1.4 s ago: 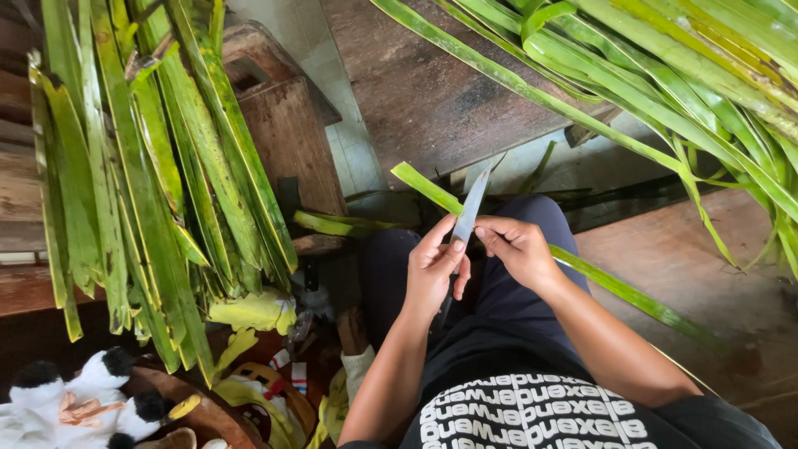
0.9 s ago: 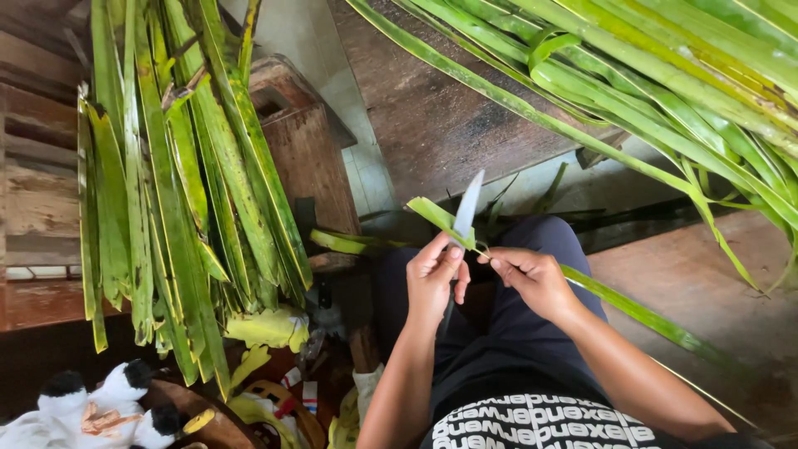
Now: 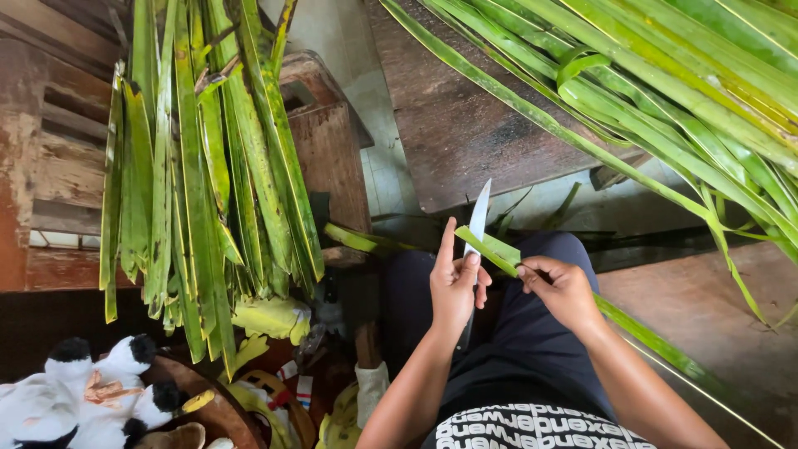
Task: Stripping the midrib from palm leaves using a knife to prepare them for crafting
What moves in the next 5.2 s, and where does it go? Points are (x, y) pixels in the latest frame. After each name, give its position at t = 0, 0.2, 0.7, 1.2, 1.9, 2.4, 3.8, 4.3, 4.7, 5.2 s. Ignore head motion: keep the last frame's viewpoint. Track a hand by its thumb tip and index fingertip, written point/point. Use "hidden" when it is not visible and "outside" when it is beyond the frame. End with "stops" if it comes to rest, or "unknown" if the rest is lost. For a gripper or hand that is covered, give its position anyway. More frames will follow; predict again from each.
knife with black handle: (473, 252) (475, 254) (474, 252) (472, 251) (469, 253) (469, 255) (475, 255) (462, 274) (496, 268) (480, 256)
long green palm leaflet: (603, 306) (605, 306) (604, 306) (604, 307) (610, 309) (614, 312) (618, 316) (621, 319) (616, 312) (600, 292)
left hand: (473, 256)/(451, 222) (478, 258)/(455, 226) (477, 256)/(453, 225) (474, 257)/(455, 227) (471, 257)/(460, 230) (472, 256)/(462, 231) (479, 261)/(467, 231) (448, 247)/(466, 226) (491, 268)/(478, 234) (476, 255)/(471, 222)
right hand: (522, 274)/(517, 272) (524, 275)/(521, 272) (522, 270)/(521, 271) (524, 270)/(521, 272) (527, 271)/(526, 271) (528, 274)/(528, 275) (531, 275)/(535, 275) (536, 272)/(537, 274) (530, 256)/(529, 251) (515, 260)/(511, 256)

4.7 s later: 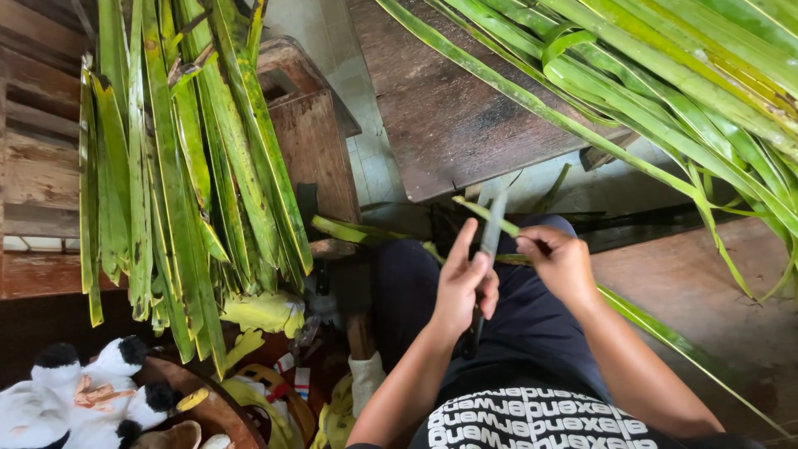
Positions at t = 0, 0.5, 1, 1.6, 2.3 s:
knife with black handle: (486, 256) (469, 244) (481, 248) (464, 239) (475, 241)
long green palm leaflet: (606, 294) (589, 275) (587, 275) (584, 273) (577, 271)
left hand: (481, 256)/(467, 222) (465, 243)/(459, 211) (476, 248)/(476, 222) (458, 238)/(459, 216) (471, 244)/(474, 221)
right hand: (520, 242)/(519, 237) (505, 247)/(501, 243) (502, 245)/(497, 245) (502, 250)/(495, 250) (496, 246)/(491, 249)

